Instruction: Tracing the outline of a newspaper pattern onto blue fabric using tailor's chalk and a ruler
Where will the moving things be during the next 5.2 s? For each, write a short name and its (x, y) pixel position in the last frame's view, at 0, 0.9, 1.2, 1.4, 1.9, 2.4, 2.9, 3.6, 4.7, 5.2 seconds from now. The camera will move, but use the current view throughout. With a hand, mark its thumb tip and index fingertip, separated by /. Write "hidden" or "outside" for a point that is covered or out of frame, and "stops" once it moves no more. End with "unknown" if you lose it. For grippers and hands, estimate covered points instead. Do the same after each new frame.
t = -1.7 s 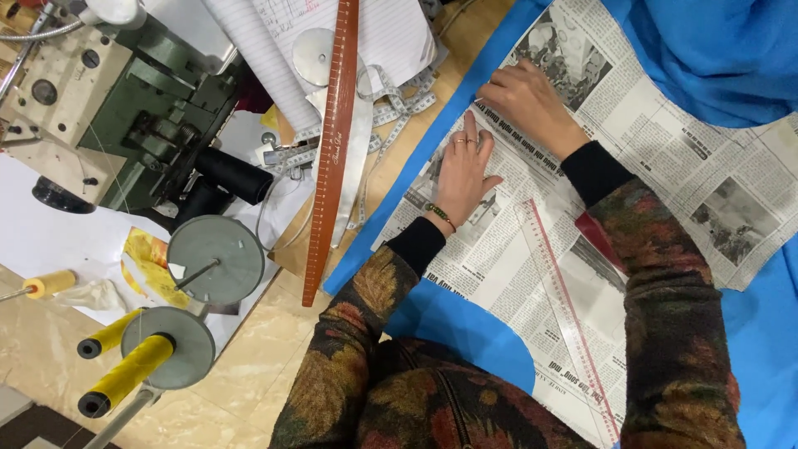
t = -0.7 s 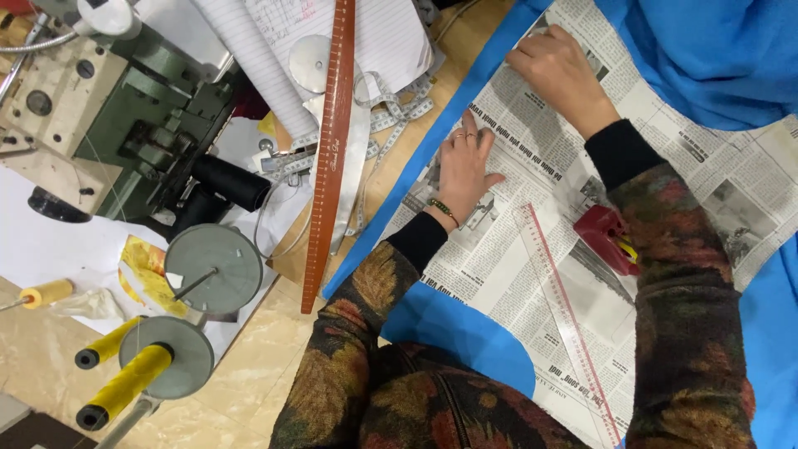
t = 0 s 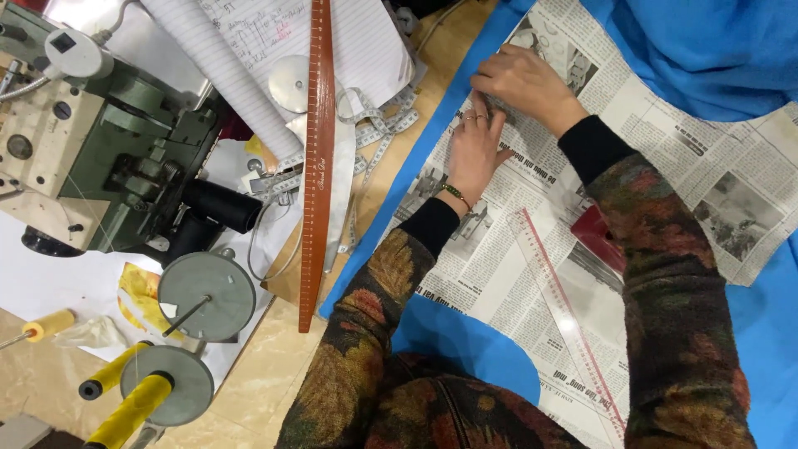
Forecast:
white tailor's chalk: hidden hidden hidden hidden (505, 40) (500, 45) (491, 40) (574, 282) (740, 270) hidden
left hand: (511, 151)/(491, 117) (519, 157)/(496, 98) (521, 158)/(494, 101) (523, 161)/(511, 87) (517, 154)/(515, 78) (522, 154)/(502, 90) (521, 156)/(511, 82) (511, 158)/(501, 84) (679, 281)/(685, 247) (661, 272)/(676, 233)
right hand: (487, 74)/(489, 87) (516, 44)/(512, 58) (506, 52)/(503, 58) (504, 55)/(501, 62) (505, 35)/(526, 53) (501, 42)/(507, 50) (486, 36)/(495, 44) (572, 289)/(571, 279) (746, 271)/(733, 275) (738, 235)/(730, 235)

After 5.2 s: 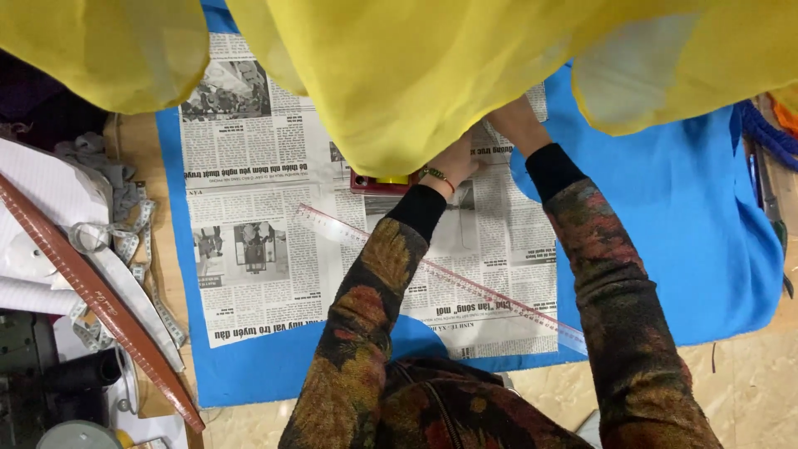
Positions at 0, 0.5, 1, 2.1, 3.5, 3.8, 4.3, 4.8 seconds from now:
left hand: (483, 160)/(468, 121) (483, 160)/(462, 119) (435, 189)/(416, 149) (456, 162)/(443, 121) (499, 184)/(502, 174) (497, 189)/(503, 170) (500, 189)/(501, 176) (501, 186)/(498, 174)
right hand: (472, 97)/(471, 100) (508, 122)/(506, 122) (529, 156)/(527, 154) (500, 125)/(498, 122) (520, 167)/(522, 163) (518, 165)/(517, 160) (516, 162)/(515, 156) (527, 172)/(525, 169)

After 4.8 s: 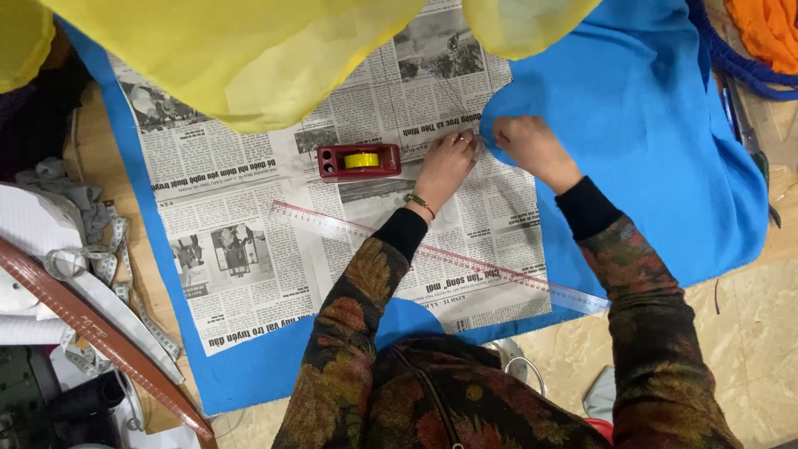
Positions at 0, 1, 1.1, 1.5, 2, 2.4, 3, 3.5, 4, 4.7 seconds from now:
right hand: (498, 138)/(496, 135) (491, 137)/(490, 135) (490, 133)/(490, 133) (492, 121)/(491, 123) (490, 118)/(490, 119) (481, 113)/(481, 112) (476, 131)/(477, 130) (489, 126)/(486, 131) (483, 128)/(481, 125) (492, 136)/(489, 136)

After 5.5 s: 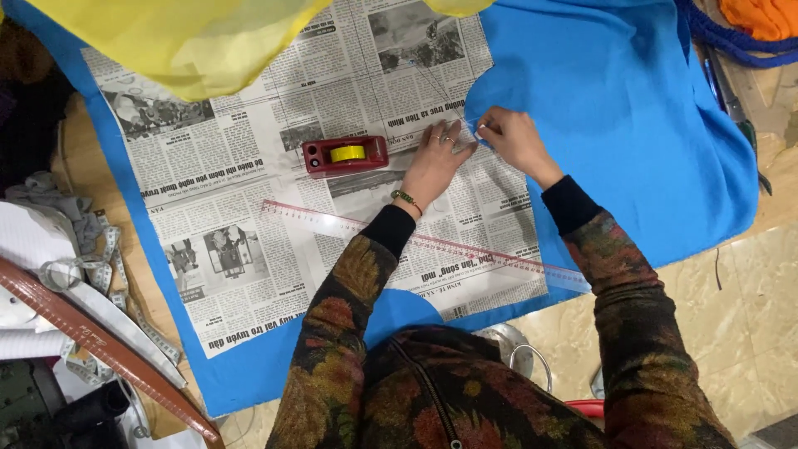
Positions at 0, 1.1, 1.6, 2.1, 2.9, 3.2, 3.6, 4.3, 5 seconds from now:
white tailor's chalk: (480, 130) (493, 137) (501, 167) (509, 196) hidden hidden hidden (498, 201) (434, 63)
left hand: (452, 158)/(474, 145) (487, 181)/(486, 155) (487, 179)/(485, 155) (472, 243)/(477, 215) (364, 304)/(350, 283) (351, 302)/(333, 282) (349, 300)/(332, 281) (435, 162)/(433, 142) (428, 109)/(422, 76)
right hand: (478, 133)/(478, 129) (493, 140)/(493, 135) (508, 151)/(506, 146) (507, 207)/(509, 195) (434, 200)/(441, 169) (355, 180)/(349, 127) (344, 184)/(342, 133) (483, 217)/(489, 197) (431, 62)/(430, 61)

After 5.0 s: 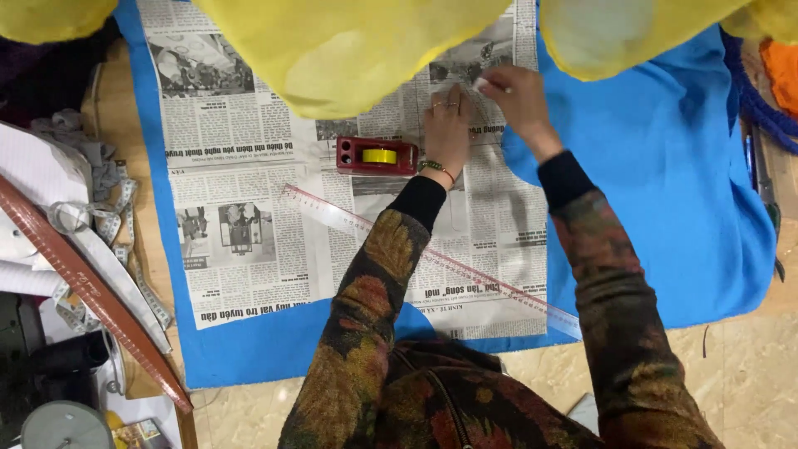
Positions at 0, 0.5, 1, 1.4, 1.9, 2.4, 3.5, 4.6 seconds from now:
white tailor's chalk: (480, 84) hidden hidden hidden (569, 156) (570, 156) (570, 156) (569, 150)
red tape dispenser with yellow tape: (377, 156) (377, 156) (377, 156) (377, 156) (377, 156) (373, 155) (650, 197) (656, 241)
left hand: (462, 125)/(463, 92) (477, 131)/(465, 99) (469, 126)/(461, 97) (472, 135)/(463, 95) (487, 218)/(487, 193) (344, 300)/(331, 291) (349, 308)/(334, 296) (350, 304)/(334, 295)
right hand: (478, 82)/(477, 80) (461, 67)/(459, 66) (459, 60)/(456, 57) (499, 71)/(494, 66) (541, 152)/(559, 126) (385, 184)/(388, 137) (631, 198)/(657, 202) (567, 154)/(579, 151)

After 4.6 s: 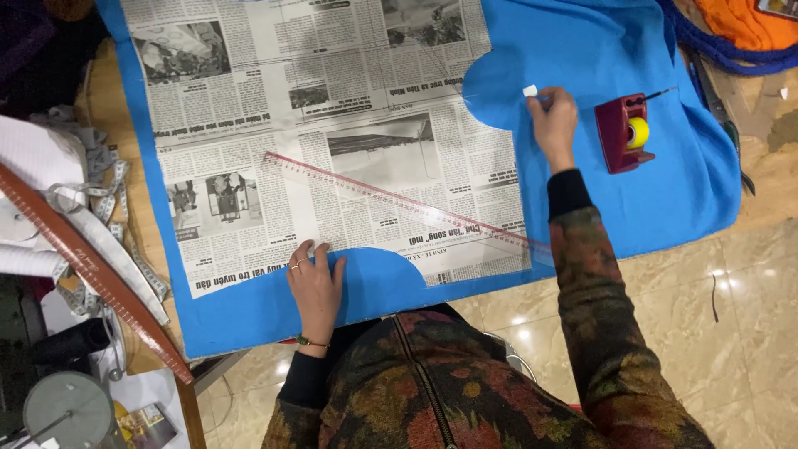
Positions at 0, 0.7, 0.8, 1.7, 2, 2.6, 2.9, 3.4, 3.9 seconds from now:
white tailor's chalk: (530, 91) (468, 198) (463, 223) (452, 267) (451, 314) (472, 305) (453, 294) (442, 285) (437, 291)
clear ruler with red markings: (418, 213) (418, 213) (428, 214) (426, 245) (408, 272) (460, 258) (444, 242) (425, 225) (427, 236)
newspaper pattern: (322, 137) (322, 137) (322, 137) (322, 137) (322, 137) (331, 152) (332, 163) (340, 142) (330, 147)
left hand: (342, 257)/(325, 247) (313, 248)/(301, 243) (272, 245)/(264, 241) (214, 204)/(185, 195) (163, 164)/(139, 165) (169, 154)/(154, 170) (147, 166)/(147, 168) (177, 149)/(174, 147) (172, 127)/(142, 150)
right hand: (530, 98)/(540, 93) (471, 209)/(472, 201) (463, 231)/(467, 223) (446, 273)/(453, 267) (445, 311)/(445, 314) (467, 300)/(470, 301) (456, 290)/(459, 293) (445, 281)/(449, 285) (439, 288)/(441, 291)

